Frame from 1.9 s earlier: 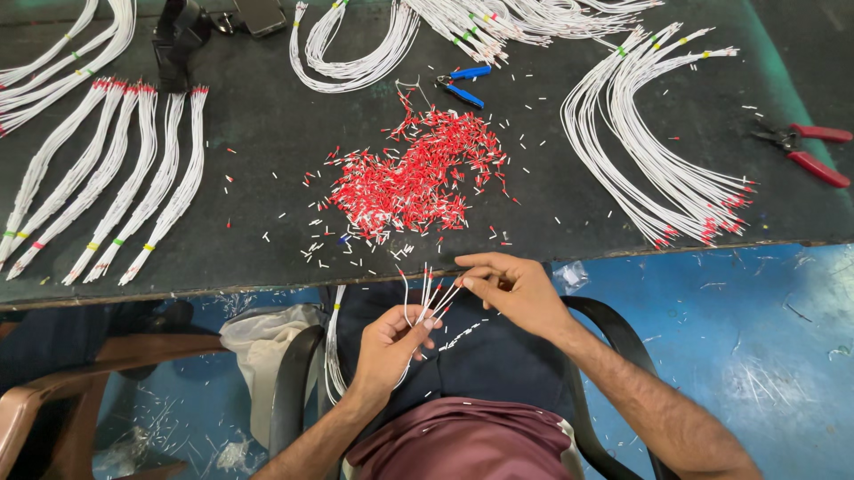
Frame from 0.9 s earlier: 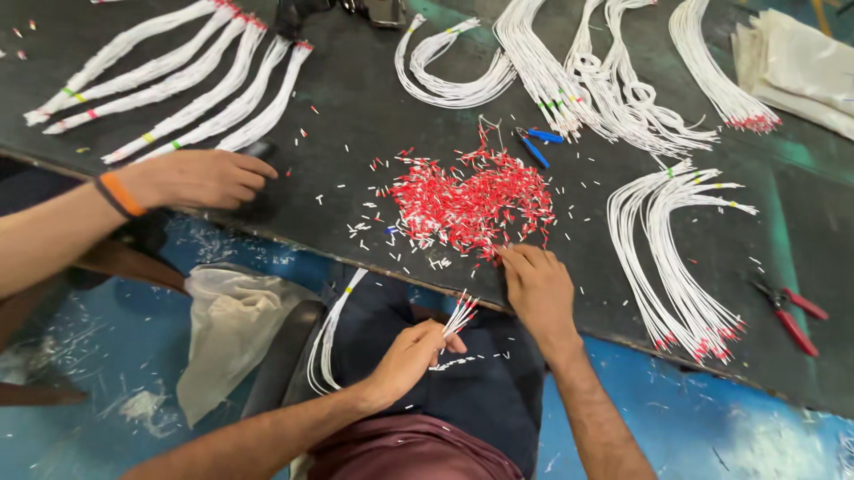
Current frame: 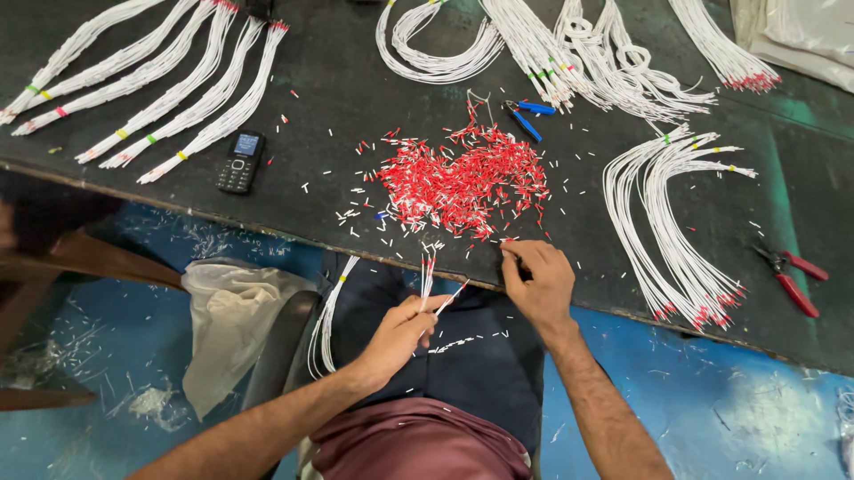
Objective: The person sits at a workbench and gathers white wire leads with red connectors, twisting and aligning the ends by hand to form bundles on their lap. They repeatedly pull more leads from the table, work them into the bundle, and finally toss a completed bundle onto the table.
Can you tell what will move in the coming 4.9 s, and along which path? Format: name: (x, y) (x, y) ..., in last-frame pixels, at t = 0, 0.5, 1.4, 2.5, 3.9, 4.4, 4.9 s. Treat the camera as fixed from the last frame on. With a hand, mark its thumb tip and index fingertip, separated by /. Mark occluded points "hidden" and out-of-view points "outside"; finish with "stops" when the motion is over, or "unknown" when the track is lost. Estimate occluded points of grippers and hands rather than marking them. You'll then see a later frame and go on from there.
right hand: (508, 255)/(507, 247) (499, 265)/(500, 250) (472, 298)/(465, 284) (464, 303)/(457, 295) (456, 302)/(448, 291) (428, 327)/(424, 326) (431, 322)/(422, 327)

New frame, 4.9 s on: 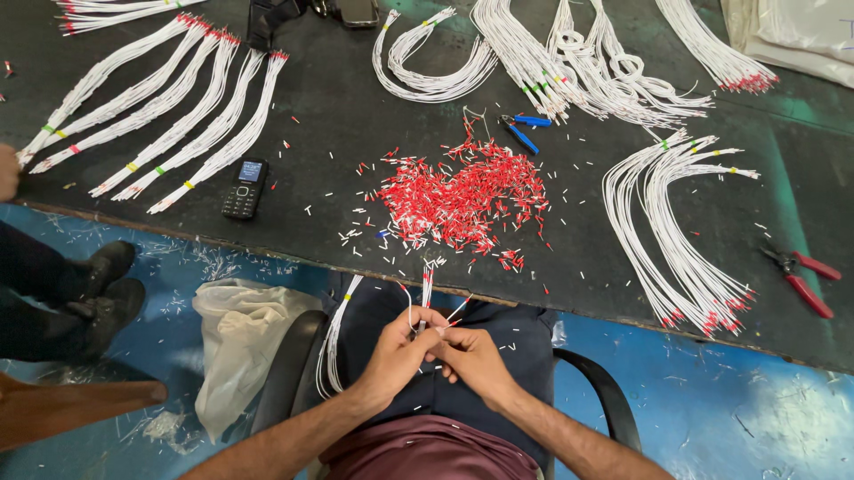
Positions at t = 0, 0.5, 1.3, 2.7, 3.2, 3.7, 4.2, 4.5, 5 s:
white wire bundle with red connectors: (423, 317) (431, 319) (450, 322) (426, 308) (419, 302) (428, 308) (430, 314) (437, 318) (448, 324)
left hand: (438, 333)/(443, 329) (431, 337)/(452, 335) (444, 337)/(454, 334) (442, 329)/(448, 334) (436, 318)/(441, 327) (441, 325)/(445, 333) (448, 332)/(450, 337) (453, 338)/(454, 336) (447, 338)/(449, 348)
right hand: (434, 343)/(425, 348) (436, 335)/(428, 337) (470, 304)/(466, 298) (536, 258)/(535, 238) (511, 281)/(503, 269) (515, 275)/(508, 268) (525, 265)/(519, 258) (518, 267)/(517, 252) (453, 326)/(440, 314)

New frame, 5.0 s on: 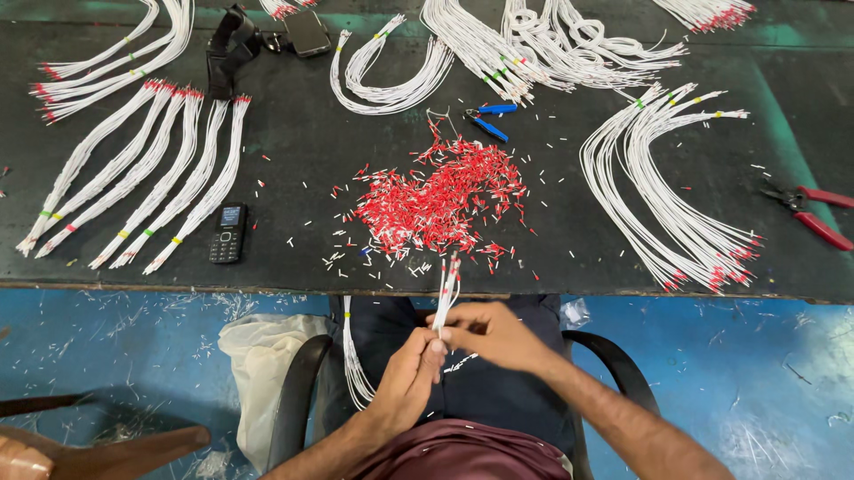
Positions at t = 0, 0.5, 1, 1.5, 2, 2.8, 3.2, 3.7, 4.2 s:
white wire bundle with red connectors: (438, 331) (437, 347) (442, 350) (442, 348) (436, 353) (467, 377) (468, 375) (457, 358) (448, 357)
left hand: (437, 344)/(443, 354) (426, 336)/(439, 334) (445, 353)/(462, 366) (444, 340)/(458, 344) (440, 337)/(453, 346) (462, 383)/(476, 395) (462, 381)/(478, 389) (458, 361)/(473, 367) (453, 363)/(459, 369)
right hand: (442, 332)/(429, 322) (443, 328)/(434, 321) (445, 340)/(435, 339) (445, 324)/(435, 324) (443, 327)/(430, 325) (533, 259)/(456, 258) (492, 297)/(427, 298) (466, 303)/(451, 292) (476, 313)/(472, 309)

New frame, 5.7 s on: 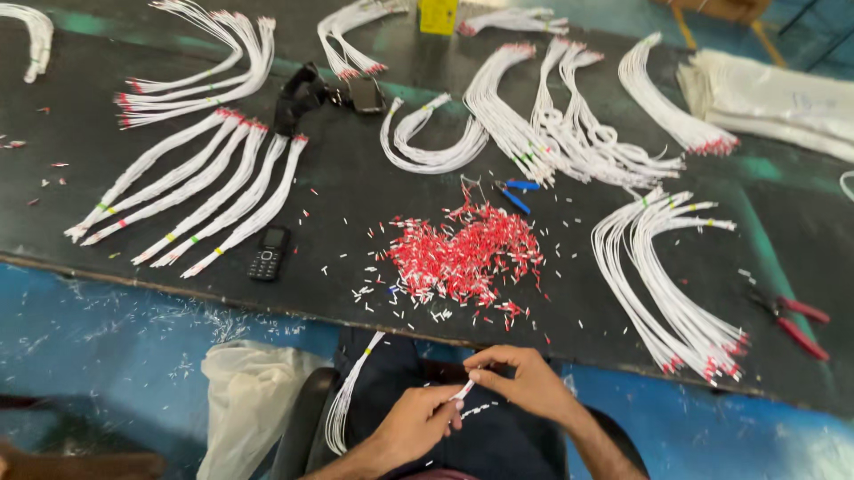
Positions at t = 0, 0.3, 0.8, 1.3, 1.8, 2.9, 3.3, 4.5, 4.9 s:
white wire bundle with red connectors: (454, 399) (455, 399) (456, 404) (428, 401) (444, 392) (435, 412) (445, 400) (455, 395) (355, 390)
left hand: (455, 406)/(470, 396) (452, 402)/(468, 390) (456, 409)/(469, 398) (430, 382)/(449, 396) (445, 386)/(460, 394) (439, 387)/(453, 395) (445, 399)/(457, 398) (451, 403)/(462, 399) (368, 400)/(380, 384)
right hand: (476, 377)/(469, 366) (480, 371)/(472, 363) (479, 382)/(475, 374) (478, 370)/(476, 346) (459, 408)/(453, 343) (466, 379)/(441, 385) (471, 371)/(453, 373) (473, 372)/(460, 372) (516, 328)/(517, 317)

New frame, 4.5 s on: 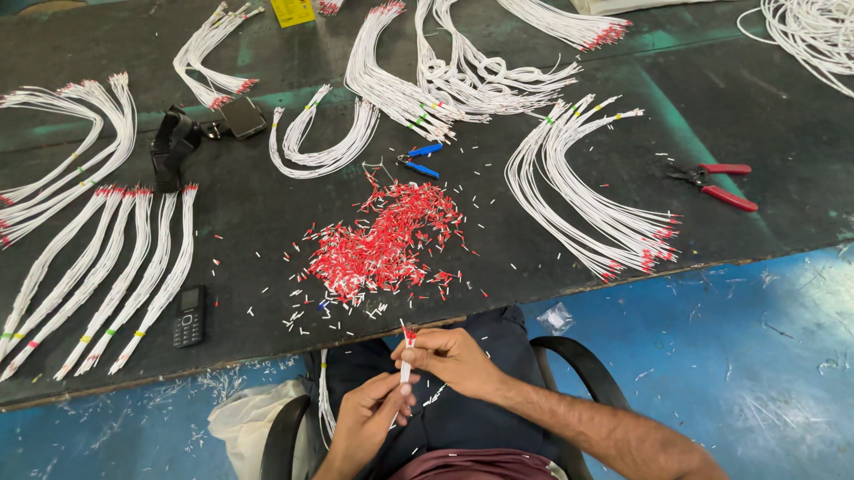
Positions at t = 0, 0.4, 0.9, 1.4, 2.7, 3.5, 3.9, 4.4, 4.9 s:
white wire bundle with red connectors: (404, 380) (307, 413) (426, 164) (543, 98) (505, 208) stops
white wire bundle with bare ends: (318, 173) (318, 173) (318, 173) (318, 173) (318, 173) (326, 165) (331, 187) (329, 193) (325, 195)
left hand: (404, 389)/(417, 380) (319, 418)/(331, 398) (486, 89)/(490, 86) (547, 105)/(549, 100) (546, 253)/(548, 251) (316, 159)/(312, 152) (332, 176)/(319, 180) (347, 175)/(345, 174) (347, 186)/(343, 178)
right hand: (407, 354)/(398, 358) (434, 297)/(433, 286) (459, 277)/(459, 273) (465, 272)/(467, 268) (469, 289)/(470, 262) (441, 261)/(442, 257) (446, 261)/(446, 255) (450, 263)/(450, 259) (452, 265)/(452, 261)

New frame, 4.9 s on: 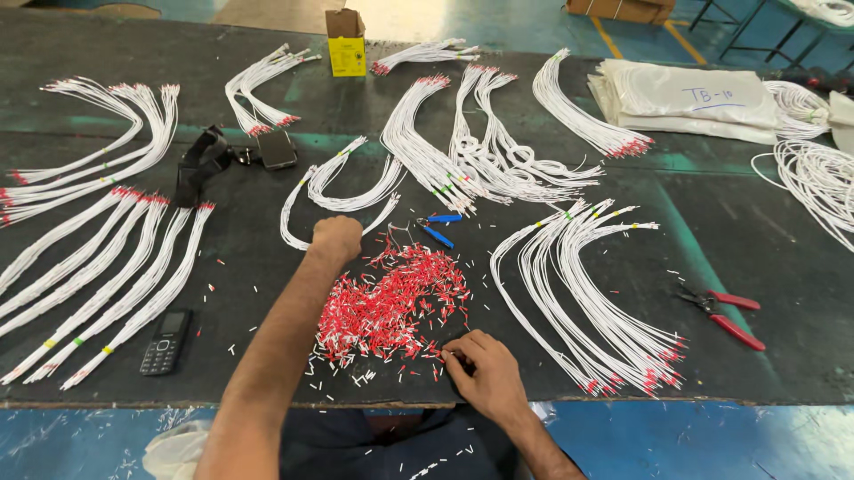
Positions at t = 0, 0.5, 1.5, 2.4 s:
white wire bundle with bare ends: (331, 244) (330, 244) (294, 267) (356, 475)
left hand: (356, 244)/(354, 235) (357, 249)/(355, 223) (285, 343)/(294, 334) (397, 471)/(390, 444)
right hand: (446, 354)/(447, 351) (445, 357)/(446, 352) (439, 360)/(443, 350) (404, 411)/(393, 427)

